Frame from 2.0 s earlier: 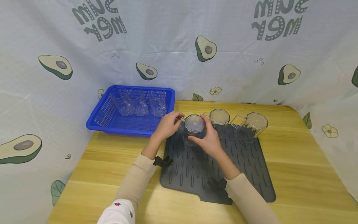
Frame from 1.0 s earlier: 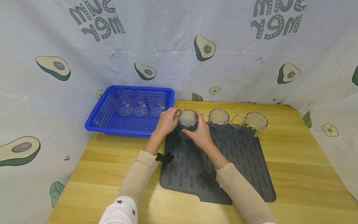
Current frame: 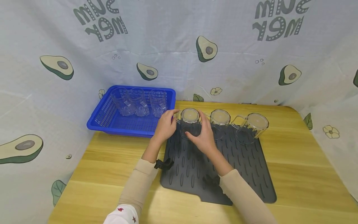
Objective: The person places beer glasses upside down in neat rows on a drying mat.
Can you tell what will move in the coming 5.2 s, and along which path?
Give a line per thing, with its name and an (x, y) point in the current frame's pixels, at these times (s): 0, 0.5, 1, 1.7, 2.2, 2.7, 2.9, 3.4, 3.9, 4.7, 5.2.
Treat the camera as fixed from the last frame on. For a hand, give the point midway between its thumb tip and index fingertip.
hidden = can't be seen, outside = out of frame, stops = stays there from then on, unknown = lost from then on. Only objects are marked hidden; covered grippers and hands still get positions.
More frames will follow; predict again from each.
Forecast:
clear beer mug: (159, 104) (159, 104) (159, 104) (159, 104) (159, 103) (158, 103) (159, 105) (160, 108) (161, 110) (162, 113) (161, 113)
left hand: (184, 114) (181, 116) (173, 112) (169, 110) (172, 111) (173, 110) (172, 111) (172, 110) (170, 110) (166, 110) (159, 109)
right hand: (200, 122) (209, 139) (229, 152) (262, 166) (259, 173) (255, 176) unknown

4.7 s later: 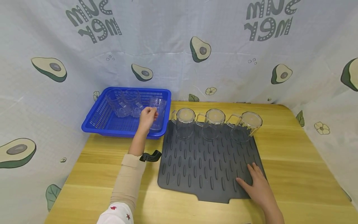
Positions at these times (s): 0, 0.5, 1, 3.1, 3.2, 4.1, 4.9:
clear beer mug: (157, 114) (156, 114) (153, 111) (172, 123) (173, 124) (191, 134) (202, 141)
left hand: (162, 110) (155, 110) (150, 109) (157, 129) (158, 130) (175, 137) (186, 142)

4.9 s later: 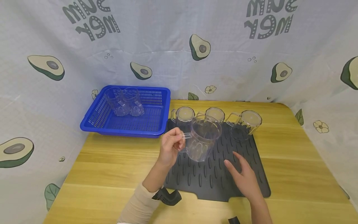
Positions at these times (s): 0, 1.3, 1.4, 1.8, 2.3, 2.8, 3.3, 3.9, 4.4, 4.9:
clear beer mug: (202, 140) (206, 142) (206, 143) (212, 145) (212, 152) (214, 159) (215, 163) (213, 163) (211, 167) (211, 168)
left hand: (186, 141) (190, 146) (190, 146) (193, 154) (194, 159) (198, 167) (201, 170) (198, 145) stops
right hand: (237, 157) (213, 159) (214, 158) (217, 153) unknown

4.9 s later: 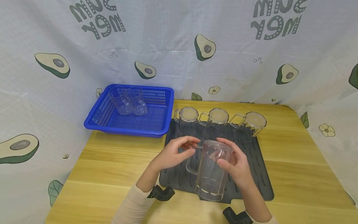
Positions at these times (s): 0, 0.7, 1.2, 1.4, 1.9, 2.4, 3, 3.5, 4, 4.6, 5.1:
clear beer mug: (214, 170) (216, 171) (218, 171) (219, 171) (222, 170) (231, 170) (245, 164) (253, 157) (256, 155) (258, 154) (259, 154)
left hand: (204, 147) (206, 152) (210, 154) (212, 155) (216, 154) (225, 154) (239, 149) (249, 141) (253, 139) (254, 140) (247, 143)
right hand: (224, 150) (226, 156) (229, 160) (232, 161) (234, 163) (244, 164) (257, 160) (267, 154) (271, 152) (273, 152) (269, 154)

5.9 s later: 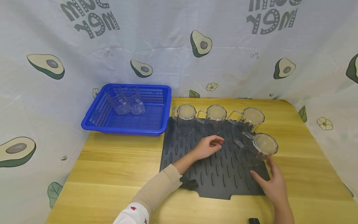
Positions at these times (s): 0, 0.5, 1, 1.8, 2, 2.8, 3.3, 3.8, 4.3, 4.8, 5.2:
clear beer mug: (135, 101) (135, 101) (135, 101) (135, 101) (135, 101) (134, 100) (140, 104) (144, 107) (145, 110) (142, 108) (142, 106)
left hand: (230, 144) (221, 145) (192, 131) (147, 105) (146, 104) (148, 105) (153, 106) (150, 105) (143, 105) (139, 105) (137, 104)
right hand: (269, 165) (262, 170) (260, 171) stops

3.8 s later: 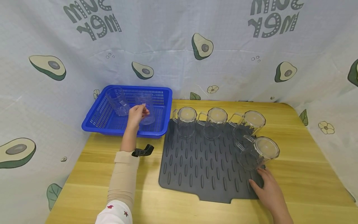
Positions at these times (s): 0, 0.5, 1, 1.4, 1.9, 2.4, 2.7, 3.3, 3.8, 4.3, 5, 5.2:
clear beer mug: (145, 109) (146, 111) (143, 110) (143, 107) (142, 105) (148, 108) (153, 110) (169, 118) (179, 122) (190, 127) (198, 130) (199, 130)
left hand: (151, 107) (144, 107) (140, 107) (138, 106) (134, 107) (136, 111) (140, 114) (155, 121) (164, 124) (177, 128) (184, 130) (184, 130)
right hand: (262, 176) (262, 176) (262, 176) (262, 176) (262, 176) (262, 176) (262, 176) (262, 176) (262, 176) (262, 176) (270, 176) (261, 173)

